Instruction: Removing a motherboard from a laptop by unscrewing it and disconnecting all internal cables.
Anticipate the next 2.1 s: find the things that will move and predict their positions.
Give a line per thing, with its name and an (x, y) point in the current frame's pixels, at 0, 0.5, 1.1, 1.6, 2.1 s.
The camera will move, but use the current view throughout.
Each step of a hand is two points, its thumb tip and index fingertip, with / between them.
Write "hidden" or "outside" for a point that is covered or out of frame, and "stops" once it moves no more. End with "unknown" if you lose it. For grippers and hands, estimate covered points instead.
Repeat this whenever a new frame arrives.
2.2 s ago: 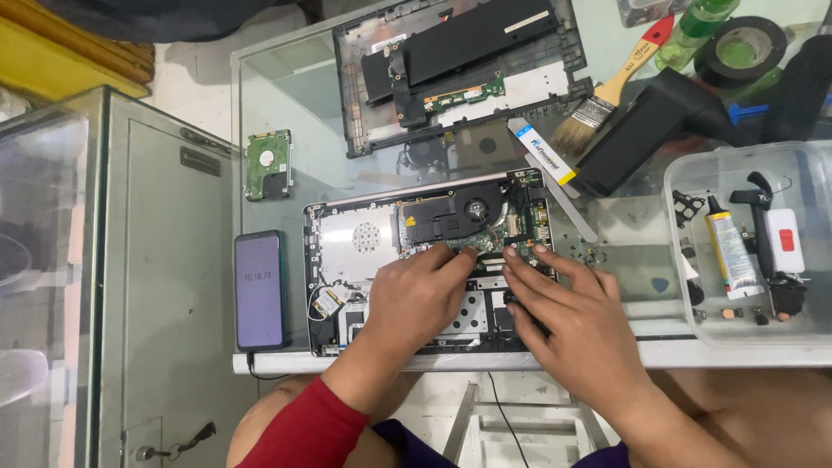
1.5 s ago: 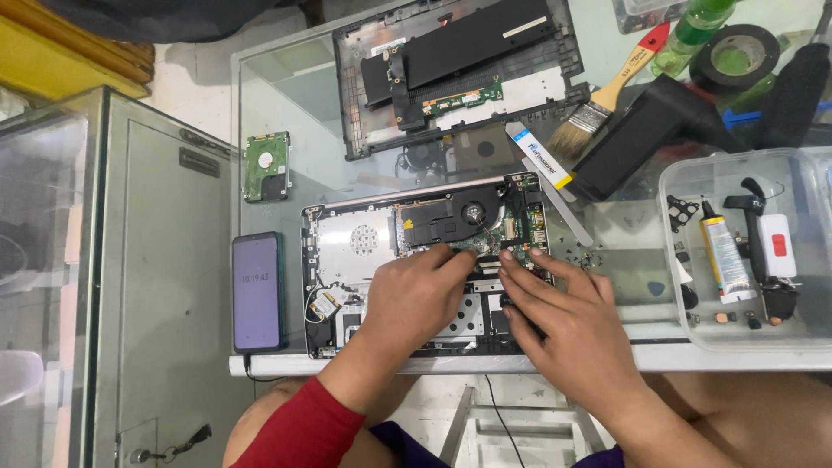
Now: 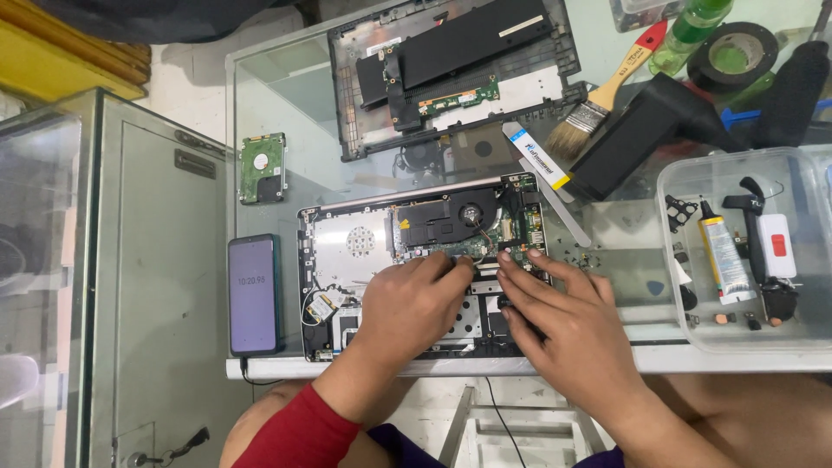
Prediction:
black cooling fan and heatsink assembly: (447, 218) (447, 218) (447, 218) (428, 226) (437, 213)
metal tweezers: hidden hidden (349, 283) (294, 307) (275, 316)
left hand: (458, 267)/(463, 268) (460, 269)/(472, 263) (355, 291)/(344, 272) (298, 310)/(305, 295) (277, 323)/(290, 318)
right hand: (507, 311)/(495, 274) (508, 310)/(496, 275) (516, 306)/(504, 284) (462, 236)/(448, 197) (473, 226)/(457, 199)

